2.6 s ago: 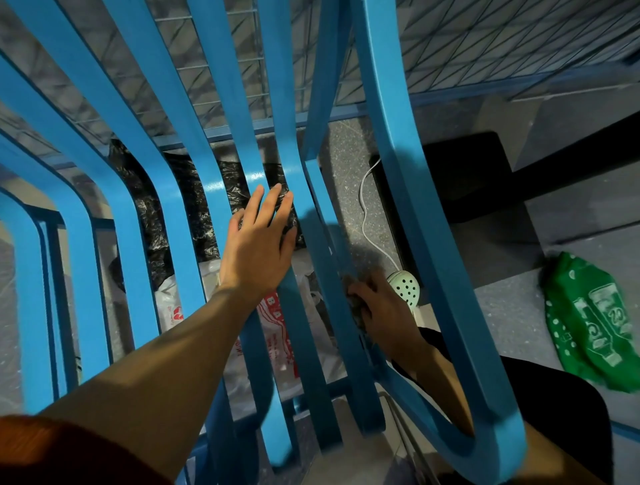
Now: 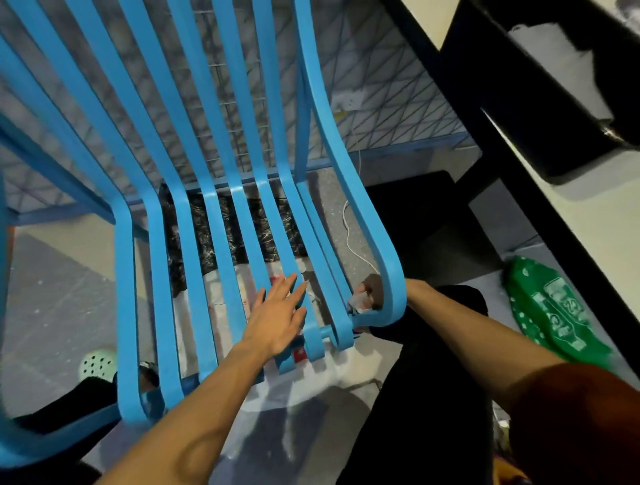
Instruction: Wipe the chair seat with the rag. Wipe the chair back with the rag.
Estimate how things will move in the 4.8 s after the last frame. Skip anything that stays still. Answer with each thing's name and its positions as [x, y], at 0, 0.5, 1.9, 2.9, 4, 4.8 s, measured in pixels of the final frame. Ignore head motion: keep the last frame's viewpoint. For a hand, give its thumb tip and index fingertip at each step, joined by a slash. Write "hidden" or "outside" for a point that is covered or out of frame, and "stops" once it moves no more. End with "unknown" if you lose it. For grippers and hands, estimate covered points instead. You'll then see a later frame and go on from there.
gray rag: [360, 301] [377, 300] [116, 156] outside [38, 86] [29, 34]
left hand: [303, 304]/[303, 278] [292, 312]/[293, 289] [115, 177]/[120, 173] outside outside outside
right hand: [370, 303]/[366, 304] [376, 302]/[376, 306] [110, 196]/[100, 134] outside [51, 98]/[40, 94] [44, 40]/[25, 33]

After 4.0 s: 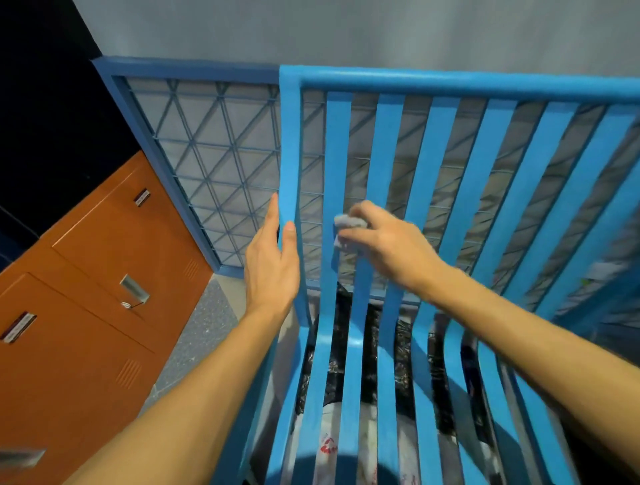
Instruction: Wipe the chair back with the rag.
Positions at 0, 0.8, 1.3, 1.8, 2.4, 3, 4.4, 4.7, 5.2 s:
gray rag: [348, 230] [373, 194] [359, 264] [358, 305] [430, 176] [412, 225] [428, 144] [404, 237] [492, 136]
left hand: [287, 221]/[273, 191] [300, 221]/[274, 189] [315, 234]/[275, 191] [316, 236]/[276, 191] [311, 237]/[280, 188] [311, 239]/[275, 192] [311, 239]/[277, 189] [311, 237]/[274, 189] [429, 198]/[443, 127]
right hand: [353, 243]/[345, 235] [383, 201]/[369, 192] [380, 282]/[361, 276] [392, 318]/[368, 315] [440, 188]/[428, 180] [420, 241]/[408, 234] [433, 156]/[422, 144] [424, 247]/[403, 242] [497, 155]/[484, 136]

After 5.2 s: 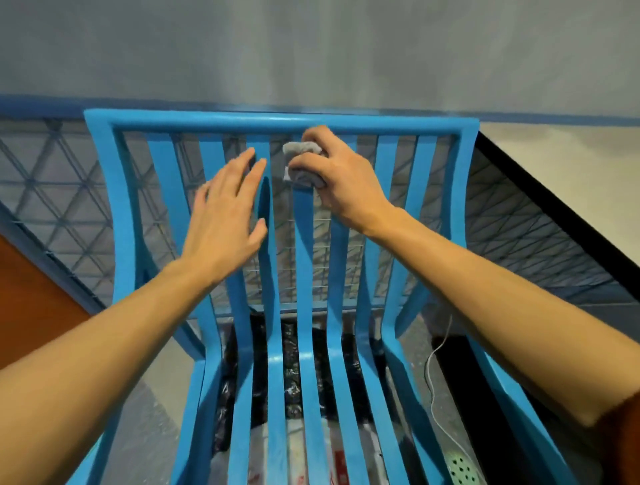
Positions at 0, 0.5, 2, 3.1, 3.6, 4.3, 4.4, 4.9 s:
gray rag: [301, 163] [304, 165] [354, 163] [325, 307] [347, 249] [385, 189] [383, 179] [366, 289]
left hand: [262, 219]/[258, 158] [271, 203]/[259, 153] [318, 177]/[335, 108] [320, 162]/[327, 106] [335, 166]/[341, 109] [337, 171]/[341, 110] [339, 168]/[341, 111] [346, 158]/[342, 107]
right hand: [309, 178]/[295, 164] [311, 176]/[298, 164] [363, 179]/[347, 158] [340, 317]/[327, 316] [347, 260]/[336, 250] [387, 202]/[380, 185] [387, 191]/[382, 172] [364, 300]/[366, 285]

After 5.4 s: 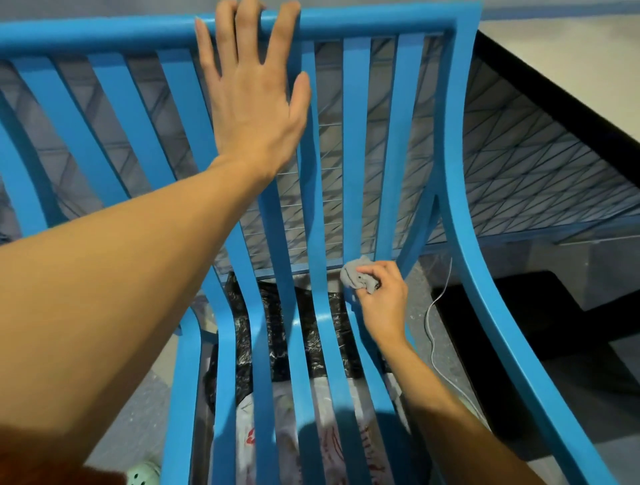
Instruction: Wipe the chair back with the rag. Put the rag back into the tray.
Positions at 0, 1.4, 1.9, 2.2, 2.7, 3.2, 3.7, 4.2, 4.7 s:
gray rag: [359, 275] [385, 237] [376, 319] [376, 376] outside outside outside outside hidden
left hand: [299, 68]/outside [293, 73]/[283, 2] [286, 88]/[283, 10] [323, 289]/[325, 253] outside outside outside outside unknown
right hand: [358, 286]/[356, 272] [385, 244]/[388, 229] [378, 325]/[381, 311] [367, 369]/[380, 371] outside outside outside outside unknown

